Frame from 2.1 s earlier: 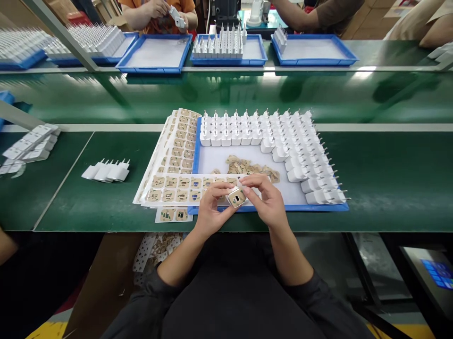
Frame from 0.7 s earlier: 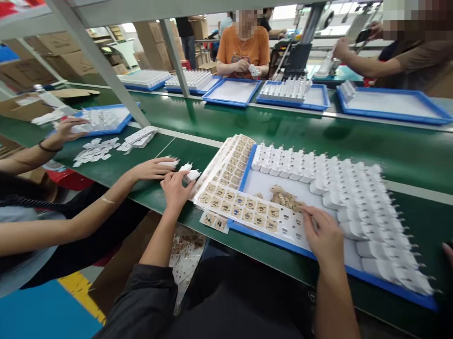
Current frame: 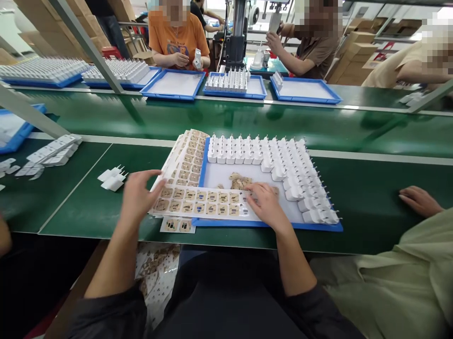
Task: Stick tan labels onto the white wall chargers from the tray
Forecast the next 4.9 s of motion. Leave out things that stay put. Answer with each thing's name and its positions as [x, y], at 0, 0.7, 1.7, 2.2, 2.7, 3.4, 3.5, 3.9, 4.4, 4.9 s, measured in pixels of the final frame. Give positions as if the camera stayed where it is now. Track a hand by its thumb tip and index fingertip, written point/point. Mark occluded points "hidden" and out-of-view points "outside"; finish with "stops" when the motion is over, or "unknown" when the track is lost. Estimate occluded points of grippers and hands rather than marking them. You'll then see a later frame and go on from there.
white wall charger: hidden hidden hidden [261, 193] [241, 204] [237, 207] stops
tan label: hidden hidden [252, 223] [261, 216] [245, 213] [240, 208] [240, 208] [238, 209] [235, 208] [236, 206]
left hand: [165, 179]/[162, 175] [233, 194]/[235, 187] [295, 195]/[298, 199] [251, 201]/[248, 185] [238, 215]/[235, 199] [240, 215]/[237, 200] [240, 215]/[237, 201] [240, 214]/[238, 201] [239, 214]/[237, 201] [236, 212]/[232, 200]
right hand: [247, 195]/[244, 191] [235, 196]/[231, 197] [257, 219]/[256, 221] [268, 214]/[268, 215] [251, 206]/[253, 206] [247, 202]/[249, 203] [247, 202]/[248, 203] [242, 203]/[246, 202] [238, 204]/[241, 200] [235, 211]/[235, 196]

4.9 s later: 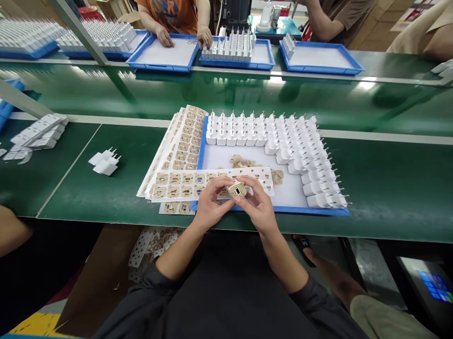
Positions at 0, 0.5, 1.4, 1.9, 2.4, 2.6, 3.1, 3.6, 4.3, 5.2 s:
white wall charger: [236, 190] [237, 192] [239, 192] [231, 186] [121, 165] [115, 167] [105, 167] stops
white wall charger: [294, 167] [294, 167] [294, 167] [294, 167] [294, 167] [294, 167] [294, 167] [294, 167] [294, 167] [266, 173]
tan label: [237, 191] [237, 195] [240, 195] [265, 160] hidden hidden hidden hidden hidden hidden
strip of tan labels: [209, 184] [209, 184] [209, 184] [209, 184] [209, 184] [209, 184] [214, 189] [219, 193] [218, 194] [211, 187]
left hand: [238, 197]/[234, 185] [239, 200]/[235, 191] [239, 202]/[236, 190] [234, 195]/[228, 178] [127, 171]/[114, 166] [119, 171]/[104, 172] [181, 172]/[178, 159] [232, 186]/[230, 180] [234, 189]/[232, 180] [299, 166]/[310, 168]
right hand: [236, 196]/[237, 180] [238, 189]/[237, 185] [246, 185]/[242, 184] [267, 165]/[263, 160] [264, 166]/[259, 163] [261, 168]/[255, 166] [243, 175]/[238, 174] [239, 189]/[233, 189] [239, 196]/[237, 198] [260, 198]/[258, 200]

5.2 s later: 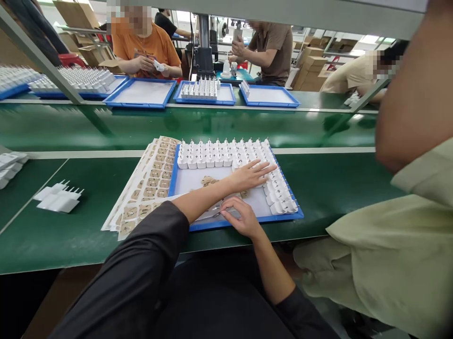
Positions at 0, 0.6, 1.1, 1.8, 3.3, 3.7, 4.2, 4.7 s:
white wall charger: [226, 188] [207, 195] [205, 206] [202, 209] [194, 206] [196, 206] [195, 209] [192, 208]
tan label: [217, 216] [218, 217] [212, 221] [207, 210] [200, 209] [203, 210] [200, 214] [199, 211]
left hand: [257, 179]/[266, 180] [211, 205]/[207, 189] [207, 218]/[209, 201] [207, 216]/[205, 202] [202, 215]/[196, 204] [202, 217]/[195, 208] [204, 217]/[196, 210] [202, 218]/[191, 207]
right hand: [223, 211]/[222, 213] [223, 210]/[222, 209] [215, 213]/[216, 212] [214, 203]/[215, 203] [199, 213]/[198, 199] [196, 211]/[198, 203] [201, 208]/[199, 204] [199, 214]/[197, 201]

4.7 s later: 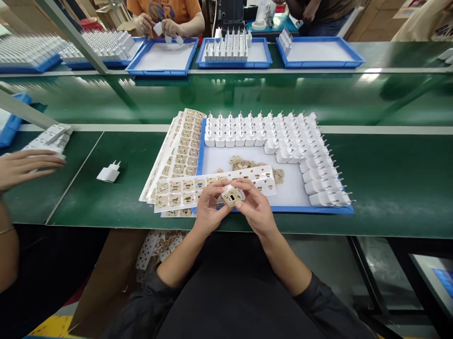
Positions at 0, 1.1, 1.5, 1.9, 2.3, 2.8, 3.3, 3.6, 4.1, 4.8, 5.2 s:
white wall charger: [231, 196] [201, 183] [124, 171] [83, 167] [77, 171] stops
white wall charger: [270, 147] [270, 147] [270, 147] [270, 147] [270, 147] [270, 147] [270, 147] [270, 147] [270, 147] [277, 146] [245, 185]
tan label: [233, 197] [257, 162] hidden hidden hidden hidden hidden hidden hidden hidden hidden
tan label: hidden hidden hidden hidden hidden hidden hidden hidden [255, 191] [269, 185] [260, 204]
strip of tan labels: [211, 189] [211, 189] [211, 189] [211, 189] [212, 191] [216, 193] [226, 193] [234, 195] [227, 191] stops
left hand: [235, 203]/[225, 192] [206, 189]/[194, 172] [130, 176]/[119, 173] [99, 172]/[78, 175] [106, 159]/[91, 158] [225, 179]/[230, 169] [229, 183]/[238, 170] [232, 184]/[241, 172] [245, 163]/[252, 153] [277, 155]/[274, 141] [245, 194]/[241, 175]
right hand: [234, 200]/[232, 186] [258, 161]/[255, 156] [257, 163]/[252, 159] [252, 167]/[246, 164] [243, 174]/[238, 174] [248, 181]/[240, 179] [237, 187]/[233, 188] [238, 188]/[234, 188] [264, 189]/[262, 190] [276, 185]/[274, 185] [271, 195]/[268, 196]

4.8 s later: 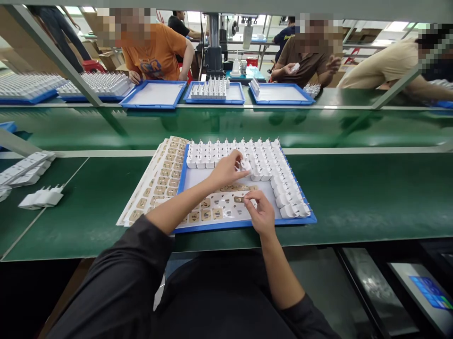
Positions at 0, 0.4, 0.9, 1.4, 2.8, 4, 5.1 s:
white wall charger: [246, 166] [218, 200] [216, 211] [216, 212] [211, 212] [103, 192] [65, 199]
tan label: [239, 200] [228, 215] [221, 212] [218, 211] [214, 216] hidden hidden
left hand: [246, 174]/[243, 162] [216, 208]/[214, 192] [218, 220]/[214, 205] [218, 219]/[215, 205] [215, 217]/[208, 214] [111, 195]/[98, 189] [204, 196]/[209, 185]
right hand: [246, 199]/[244, 199] [236, 207]/[235, 208] [228, 205]/[229, 204] [225, 204]/[227, 203] [218, 209]/[214, 206] [235, 186]/[233, 183] [215, 195]/[208, 193]

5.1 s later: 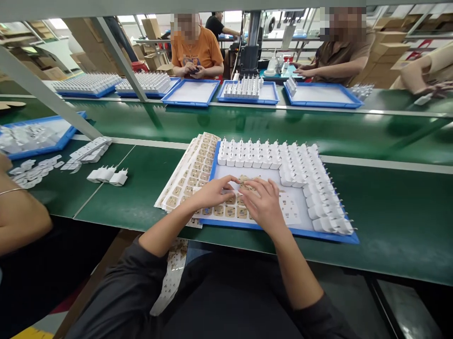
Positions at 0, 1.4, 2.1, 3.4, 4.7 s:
white wall charger: [286, 179] [297, 178] [265, 199] [247, 210] [248, 210]
tan label: hidden [272, 209] [265, 217] [249, 212] [247, 218]
left hand: [236, 194]/[240, 185] [290, 185]/[295, 172] [254, 202]/[253, 189] [247, 219]/[242, 206] [244, 218]/[238, 215]
right hand: [246, 196]/[240, 192] [271, 206]/[270, 208] [272, 211]/[272, 211] [258, 207]/[259, 208] [250, 210]/[247, 206]

